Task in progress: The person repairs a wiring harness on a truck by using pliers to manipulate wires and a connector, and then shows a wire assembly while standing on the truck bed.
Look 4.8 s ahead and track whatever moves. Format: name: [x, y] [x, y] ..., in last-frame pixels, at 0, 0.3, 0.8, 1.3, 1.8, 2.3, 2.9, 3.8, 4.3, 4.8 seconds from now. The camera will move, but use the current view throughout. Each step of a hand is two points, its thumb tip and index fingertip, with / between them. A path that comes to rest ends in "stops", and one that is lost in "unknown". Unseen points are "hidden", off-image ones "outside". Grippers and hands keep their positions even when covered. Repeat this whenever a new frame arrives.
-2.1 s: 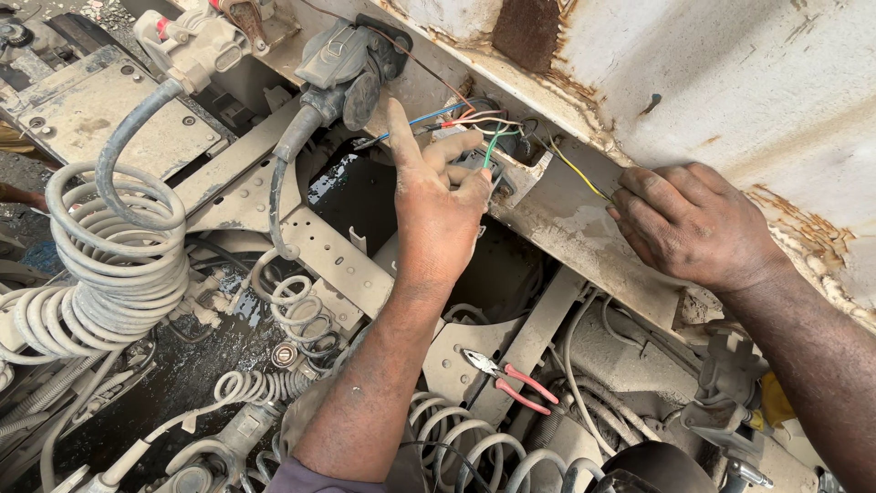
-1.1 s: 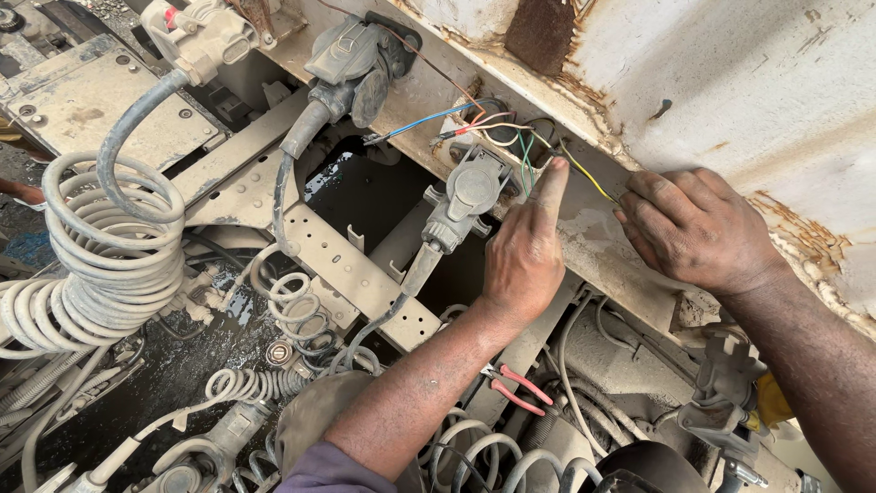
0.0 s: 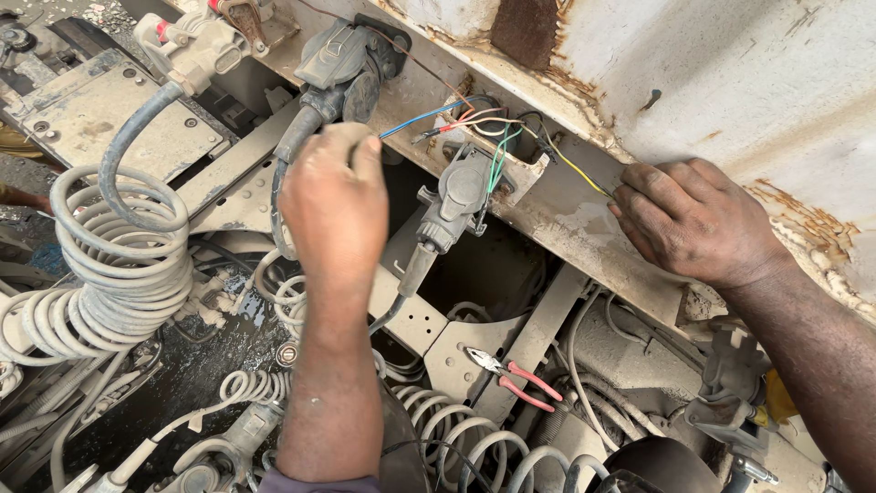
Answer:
bundle of colored wires: [490, 125] [487, 122] [485, 122] [480, 124] [481, 124] [490, 130] [478, 149] stops
left hand: [382, 135]/[370, 128] [378, 130]/[387, 141] [361, 134]/[361, 121] [365, 157]/[378, 143] [365, 155]/[379, 141] [371, 148]/[379, 135] [282, 140]/[203, 128] [447, 151]/[424, 177] [464, 176]/[465, 179] [463, 174]/[464, 175]
right hand: [621, 206]/[624, 189] [617, 206]/[629, 191] [622, 208]/[629, 191] [626, 205]/[632, 187] [613, 207]/[615, 182] [607, 207]/[609, 185] [610, 207]/[613, 191] [608, 209]/[619, 200] [762, 269]/[779, 271] [758, 227]/[753, 225]

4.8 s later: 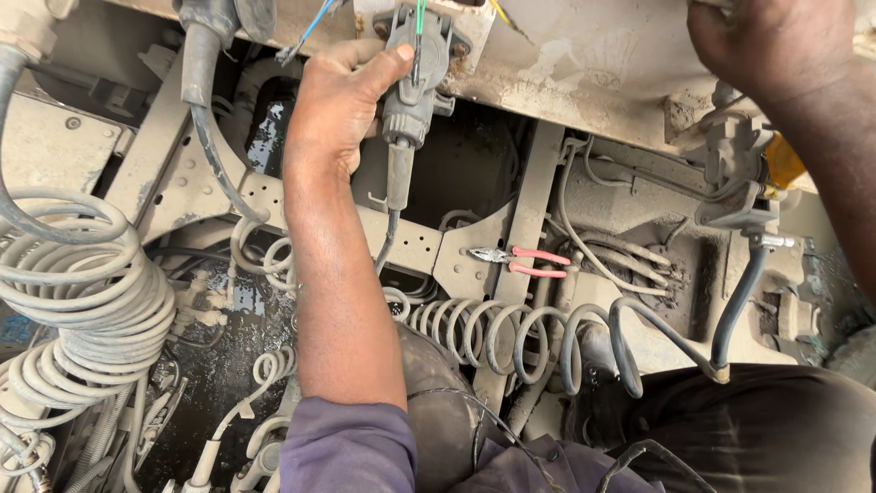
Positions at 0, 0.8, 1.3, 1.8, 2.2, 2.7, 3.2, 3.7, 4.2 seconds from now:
bundle of colored wires: [418, 11] outside outside outside outside outside outside outside outside
left hand: [406, 51]/[407, 56] [372, 21]/[369, 27] [347, 1]/outside outside [408, 10]/outside [388, 25]/outside [404, 20]/outside [394, 13]/outside [418, 4]/outside
right hand: [730, 0]/outside outside [476, 2]/outside [458, 14]/outside [454, 16]/outside [450, 1]/[451, 10] outside outside [461, 1]/outside

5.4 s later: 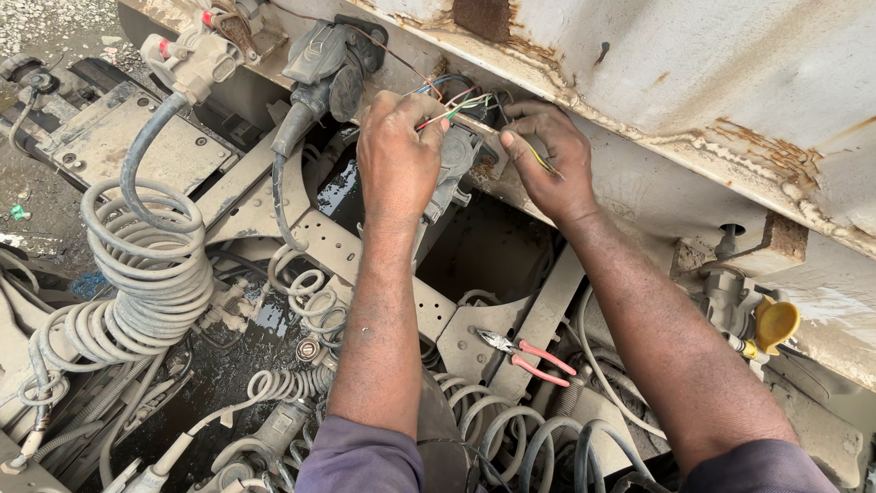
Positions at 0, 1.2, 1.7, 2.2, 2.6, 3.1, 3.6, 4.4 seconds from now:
left hand: [446, 121]/[437, 114] [432, 159]/[425, 155] [519, 200]/[506, 199] [411, 145]/[385, 154] [415, 117]/[418, 132] [399, 106]/[404, 108] [386, 101]/[396, 101] [391, 101]/[397, 100]
right hand: [508, 130]/[508, 122] [518, 116]/[522, 107] [516, 117]/[521, 106] [512, 120]/[515, 110] [510, 119]/[513, 109] stops

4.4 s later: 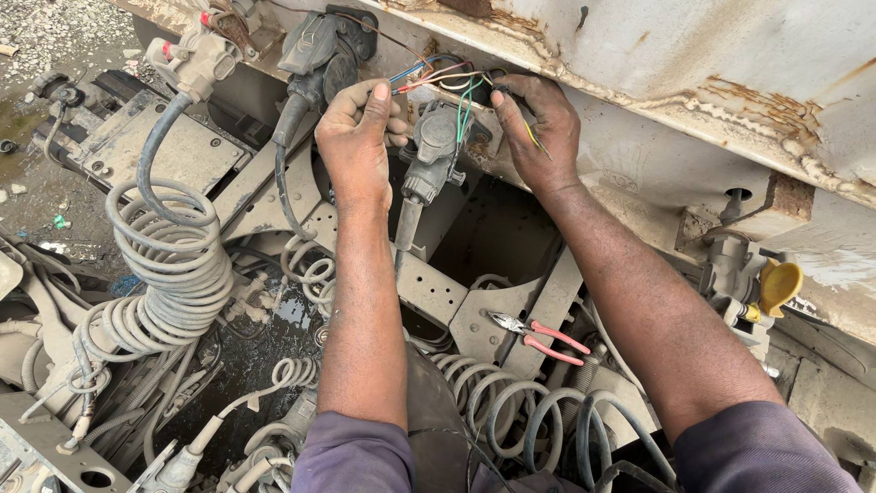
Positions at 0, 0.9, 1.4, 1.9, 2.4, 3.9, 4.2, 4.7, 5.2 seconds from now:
left hand: [383, 86]/[389, 84] [348, 84]/[361, 94] [506, 166]/[475, 180] [440, 142]/[412, 186] [341, 102]/[360, 116] [357, 123]/[372, 118] [351, 116]/[375, 123] [352, 118]/[378, 126] [366, 116]/[364, 102]
right hand: [494, 97]/[500, 83] [493, 95]/[499, 82] [496, 93]/[503, 81] [496, 94]/[502, 83] [489, 102]/[498, 83] [496, 123]/[508, 77] stops

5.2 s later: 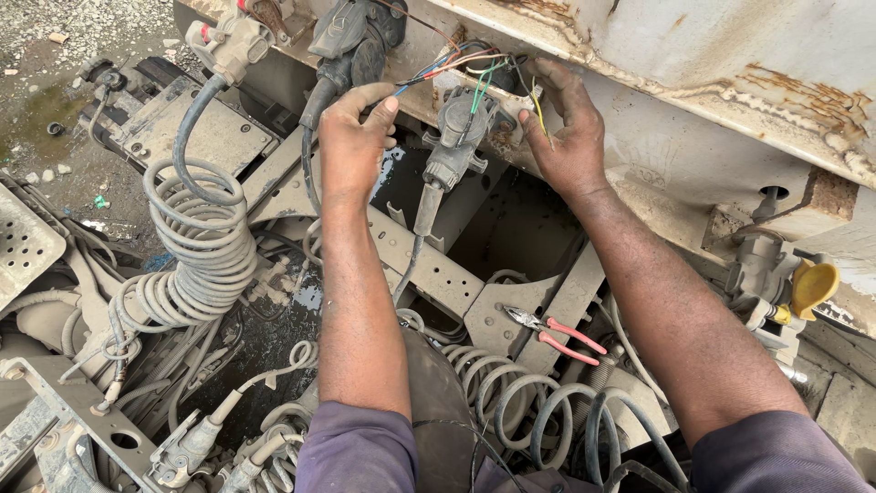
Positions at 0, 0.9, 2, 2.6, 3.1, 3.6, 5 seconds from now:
bundle of colored wires: [468, 63] [511, 69] [465, 91] [460, 106] [453, 94] stops
left hand: [391, 102]/[390, 88] [508, 75]/[494, 64] [453, 69]/[456, 87] [460, 69]/[465, 85] [439, 114]/[441, 110] [440, 131]/[442, 116] [441, 115]/[446, 123]
right hand: [521, 112]/[539, 64] [543, 89]/[540, 62] [479, 80]/[490, 82] [499, 87]/[500, 102] [503, 83]/[504, 97] [490, 81]/[490, 83] [490, 82]/[492, 87]

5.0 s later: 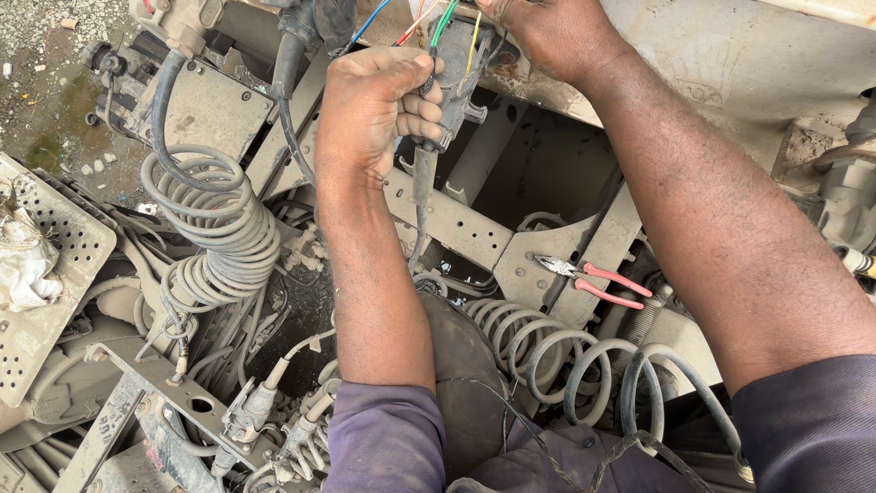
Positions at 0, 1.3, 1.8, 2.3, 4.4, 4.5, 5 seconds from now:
bundle of colored wires: [438, 21] outside outside outside outside stops
left hand: [425, 57]/[434, 65] [424, 60]/[431, 39] [496, 45]/[476, 21] [565, 27]/outside unknown
right hand: outside/[492, 4] outside [495, 78]/[493, 30] [558, 30]/[565, 17] unknown

